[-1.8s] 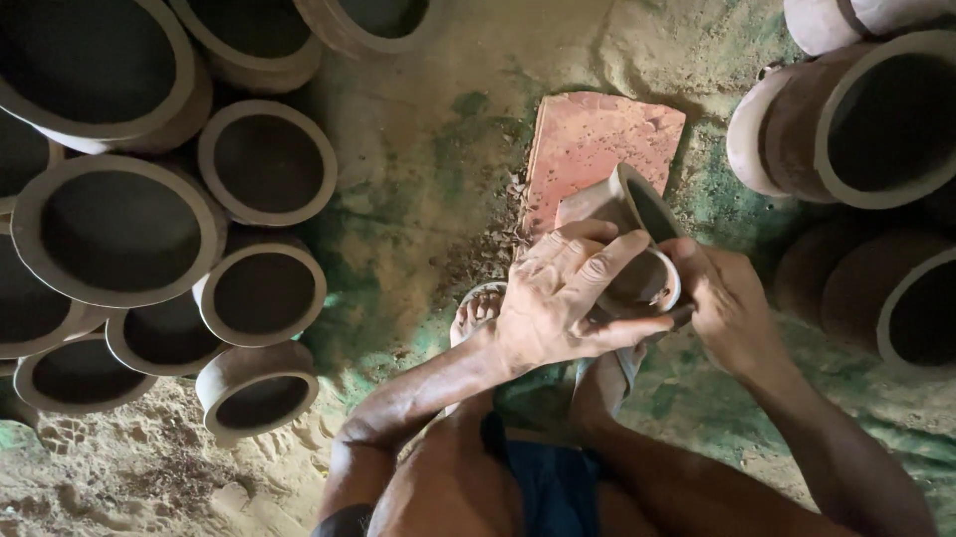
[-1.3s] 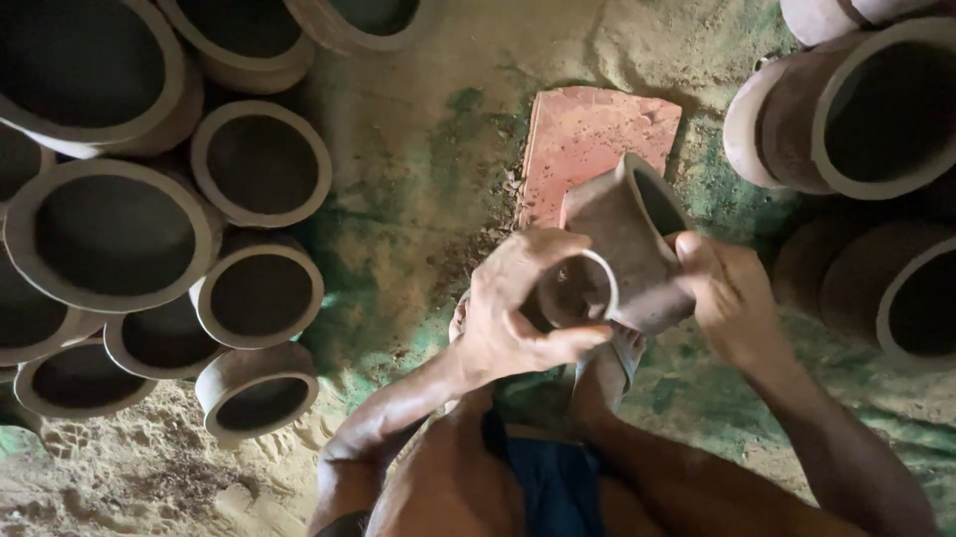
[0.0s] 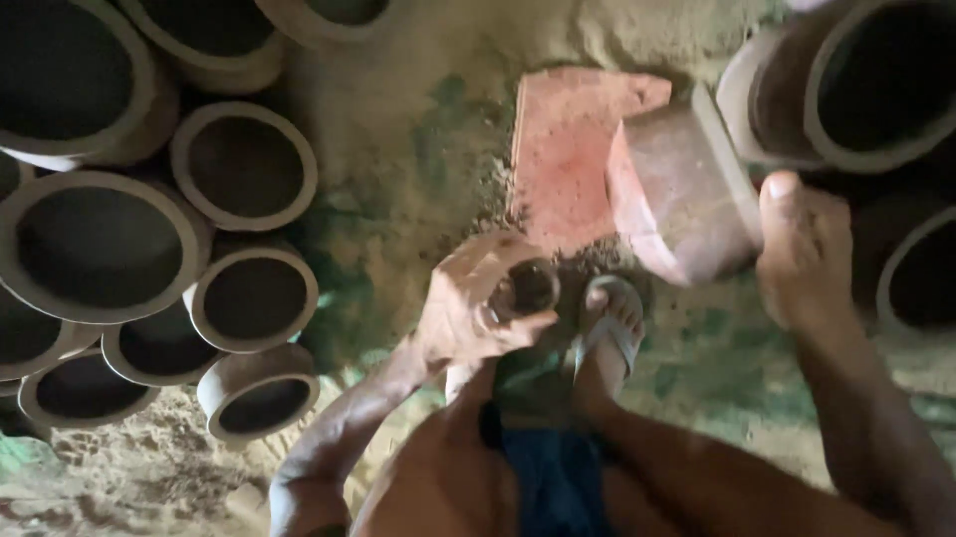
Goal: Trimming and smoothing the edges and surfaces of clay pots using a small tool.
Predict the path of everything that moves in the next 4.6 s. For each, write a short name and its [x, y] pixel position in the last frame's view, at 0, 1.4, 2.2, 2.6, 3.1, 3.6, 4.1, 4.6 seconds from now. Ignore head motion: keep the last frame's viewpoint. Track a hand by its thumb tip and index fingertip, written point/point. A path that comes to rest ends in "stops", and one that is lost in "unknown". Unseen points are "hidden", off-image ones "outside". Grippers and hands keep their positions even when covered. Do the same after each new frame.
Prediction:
clay pot: [686, 186] [663, 222] [657, 236] [656, 232] [648, 235] [656, 224] [626, 255] [606, 266]
ring-shaped scraping tool: [521, 291] [644, 278] [613, 319] [612, 311] [615, 252] [616, 286] [591, 151] [573, 168]
left hand: [548, 318]/[530, 253] [661, 327]/[655, 232] [636, 340]/[641, 277] [633, 339]/[644, 279] [627, 292]/[616, 202] [629, 316]/[626, 233] [554, 141]/[603, 146] [548, 173]/[575, 146]
right hand: [783, 190]/[777, 254] [735, 224]/[691, 252] [719, 211]/[708, 255] [726, 216]/[705, 254] [723, 240]/[687, 279] [736, 232]/[689, 251] [655, 328]/[659, 300] [626, 302]/[615, 264]

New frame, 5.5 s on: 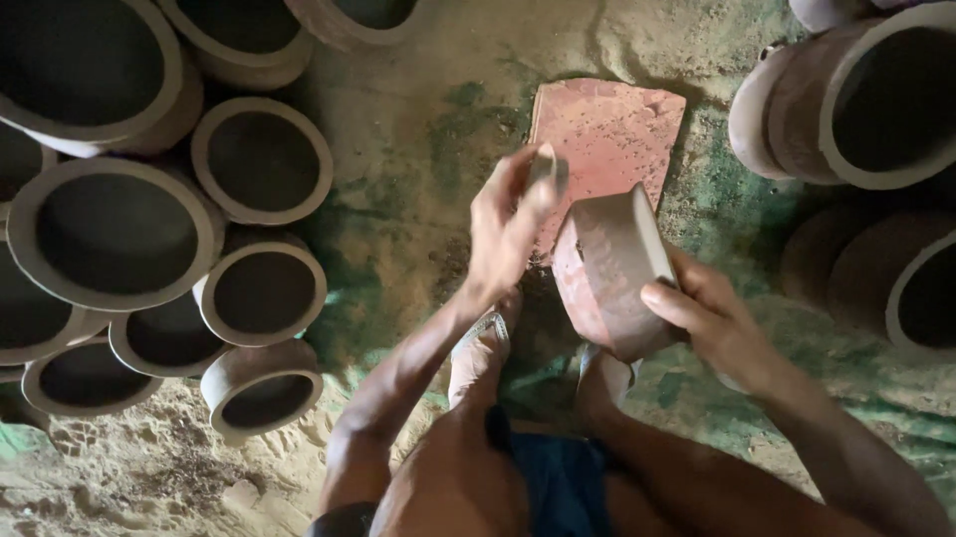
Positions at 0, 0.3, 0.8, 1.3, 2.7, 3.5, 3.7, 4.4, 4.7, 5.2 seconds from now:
clay pot: [617, 273] [627, 256] [631, 275] [602, 278] [627, 270] [630, 273] [619, 271] [604, 284] [615, 256] [619, 248]
ring-shaped scraping tool: [547, 179] [613, 308] [569, 269] [581, 176] [618, 329] [566, 256] [513, 204] [587, 196] [629, 293] [625, 297]
left hand: [544, 189]/[550, 155] [627, 347]/[623, 264] [594, 308]/[592, 253] [553, 160]/[602, 173] [614, 375]/[640, 290] [572, 302]/[581, 228] [524, 243]/[533, 172] [579, 212]/[588, 167] [644, 333]/[625, 239] [644, 330]/[626, 251]
right hand: [647, 292]/[624, 238] [667, 260]/[626, 230] [670, 282]/[625, 263] [620, 348]/[613, 301] [664, 254]/[634, 281] [670, 254]/[642, 268] [665, 272]/[637, 270] [648, 284]/[619, 294] [678, 263]/[632, 295] [678, 258]/[642, 288]

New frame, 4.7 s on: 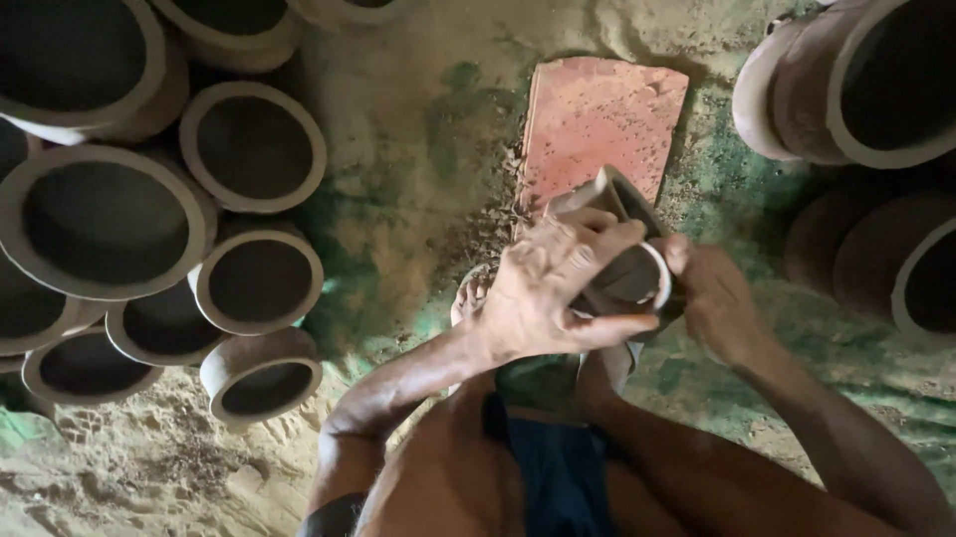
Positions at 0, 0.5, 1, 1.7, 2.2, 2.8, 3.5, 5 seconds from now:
clay pot: [615, 242] [619, 234] [630, 226] [636, 235] [653, 232] [666, 241] [712, 232] [677, 243]
ring-shaped scraping tool: [629, 280] [625, 284] [636, 277] [551, 308] [601, 305] [628, 290] [546, 255] [609, 236]
left hand: [645, 321]/[624, 224] [645, 318]/[626, 236] [657, 315]/[641, 233] [583, 327]/[566, 263] [617, 328]/[614, 256] [653, 323]/[639, 244] [558, 294]/[551, 216] [629, 281]/[607, 187]
right hand: [680, 248]/[633, 282] [680, 243]/[643, 274] [694, 241]/[652, 269] [697, 242]/[681, 268] [739, 223]/[702, 268] [770, 208]/[699, 241] [890, 193]/[779, 154] [728, 303]/[700, 263]

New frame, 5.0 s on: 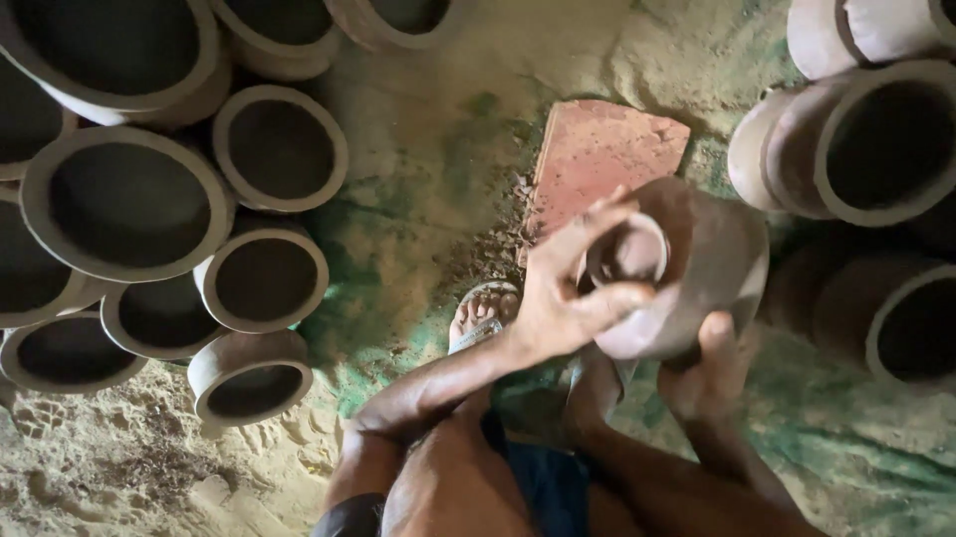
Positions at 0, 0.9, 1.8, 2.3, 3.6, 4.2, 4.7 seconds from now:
clay pot: [681, 268] [686, 266] [700, 273] [670, 282] [678, 293] [670, 290] [662, 280]
ring-shaped scraping tool: [627, 254] [561, 251] [626, 281] [595, 192] [659, 339] [652, 338] [563, 207]
left hand: [645, 295]/[627, 210] [581, 273]/[561, 209] [645, 332]/[627, 239] [573, 180]/[599, 172] [665, 384]/[678, 298] [656, 377]/[670, 294] [527, 200]/[571, 183]
right hand: [728, 324]/[700, 289] [804, 263]/[746, 219] [751, 323]/[731, 280] [722, 342]/[696, 286] [742, 312]/[696, 273] [741, 292]/[687, 260] [735, 325]/[700, 267]

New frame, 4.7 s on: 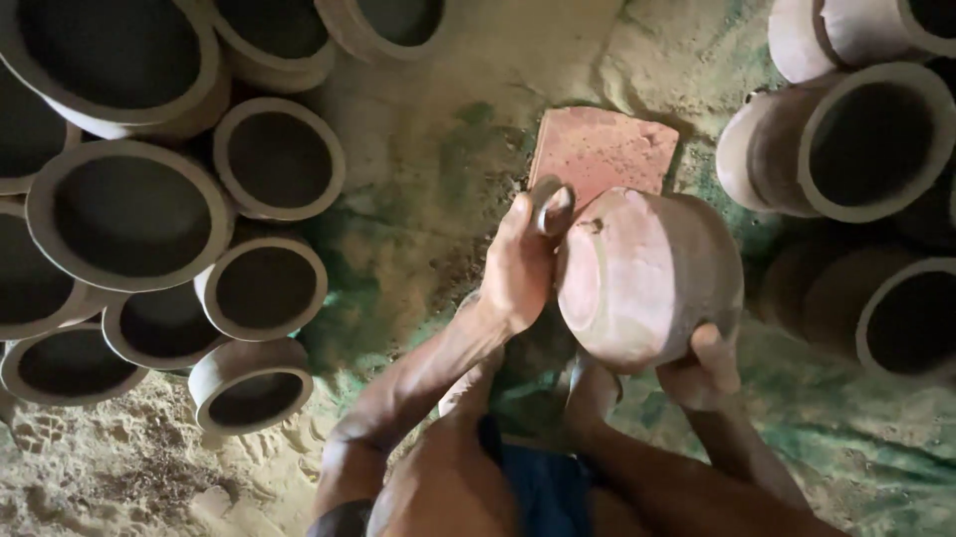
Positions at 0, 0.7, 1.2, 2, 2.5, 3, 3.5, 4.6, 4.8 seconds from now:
clay pot: [650, 279] [676, 274] [696, 276] [675, 280] [678, 273] [673, 278] [668, 290] [656, 289] [660, 279]
ring-shaped scraping tool: [551, 209] [585, 338] [620, 296] [571, 201] [645, 330] [643, 350] [620, 294] [568, 320] [587, 356]
left hand: [516, 202]/[559, 186] [602, 381]/[588, 298] [635, 348]/[618, 247] [554, 191]/[578, 185] [654, 376]/[654, 281] [649, 389]/[651, 298] [629, 344]/[622, 252] [592, 362]/[583, 270] [598, 389]/[584, 314]
right hand: [721, 322]/[687, 266] [774, 282]/[718, 235] [758, 328]/[711, 278] [737, 350]/[702, 295] [731, 329]/[686, 276] [744, 320]/[684, 269] [732, 329]/[686, 278] [744, 275]/[688, 247] [762, 276]/[705, 240]

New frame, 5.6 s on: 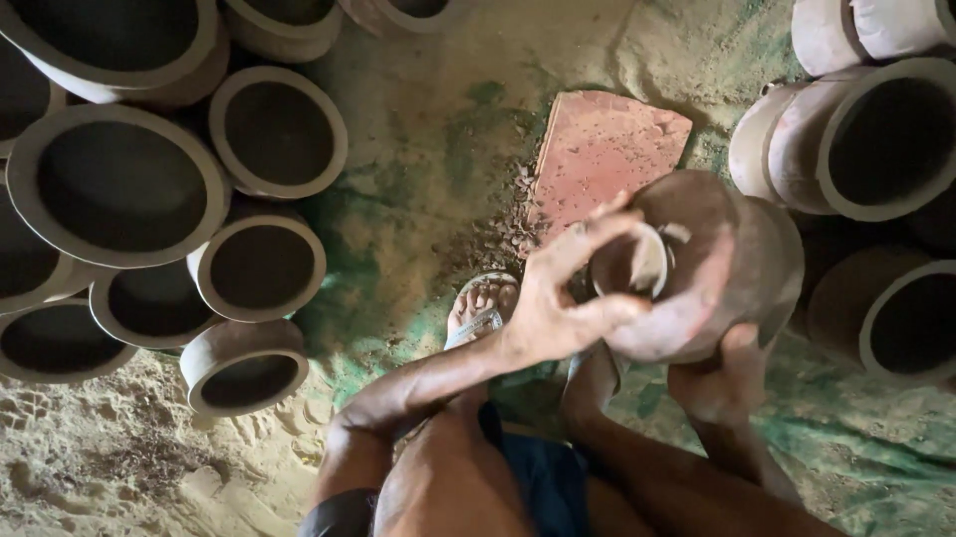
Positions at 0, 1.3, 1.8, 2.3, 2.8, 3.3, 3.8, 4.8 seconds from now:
clay pot: [699, 268] [667, 287] [663, 293] [650, 309] [657, 296] [680, 271] [697, 266] [705, 280]
ring-shaped scraping tool: [629, 264] [611, 329] [611, 321] [629, 263] [571, 204] [583, 343] [623, 335] [593, 187]
left hand: [640, 306]/[633, 231] [623, 381]/[622, 284] [615, 371]/[624, 279] [640, 306]/[661, 224] [538, 188]/[585, 183] [592, 387]/[586, 306] [634, 380]/[633, 295] [571, 185]/[601, 172]
right hand: [744, 329]/[710, 290] [745, 327]/[699, 279] [735, 330]/[689, 280] [718, 340]/[679, 284] [730, 356]/[678, 307] [796, 269]/[733, 229] [815, 282]/[752, 220] [794, 312]/[779, 241]

